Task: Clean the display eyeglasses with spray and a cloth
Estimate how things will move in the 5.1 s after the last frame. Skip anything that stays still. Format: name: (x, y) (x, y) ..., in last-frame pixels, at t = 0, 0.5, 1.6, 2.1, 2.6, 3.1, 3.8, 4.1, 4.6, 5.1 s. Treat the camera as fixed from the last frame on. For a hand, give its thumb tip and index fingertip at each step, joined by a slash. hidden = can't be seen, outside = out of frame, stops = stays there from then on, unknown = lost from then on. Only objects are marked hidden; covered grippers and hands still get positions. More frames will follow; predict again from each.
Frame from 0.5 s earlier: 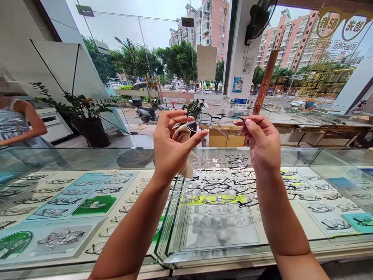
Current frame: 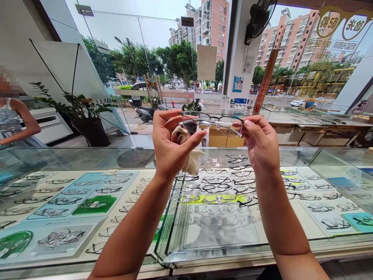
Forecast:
thin half-rim eyeglasses with teal accents: (213, 122) (224, 122) (264, 141) (263, 159) (264, 167) hidden hidden hidden hidden hidden
beige cleaning cloth: (189, 154) (198, 176) (173, 186) (175, 193) (201, 166) (202, 174) (200, 177) (189, 164) (185, 172) (183, 174)
black full-rim eyeglasses: (249, 202) (249, 202) (249, 202) (249, 202) (249, 202) (249, 202) (245, 201) (219, 169) (217, 146) (216, 145)
left hand: (210, 132)/(180, 116) (212, 126)/(212, 134) (216, 156)/(202, 159) (215, 162)/(205, 165) (203, 171)/(203, 172) (203, 179)/(202, 181) (199, 182)/(200, 184) (199, 168)/(200, 168) (206, 149)/(204, 151) (214, 147)/(208, 150)
right hand: (245, 122)/(244, 122) (225, 131)/(222, 130) (262, 144)/(264, 145) (265, 157)/(265, 158) (261, 160)/(264, 159) (256, 175)/(253, 178) (262, 191)/(258, 198) (234, 161)/(227, 165) (223, 149)/(216, 150) (221, 149)/(213, 149)

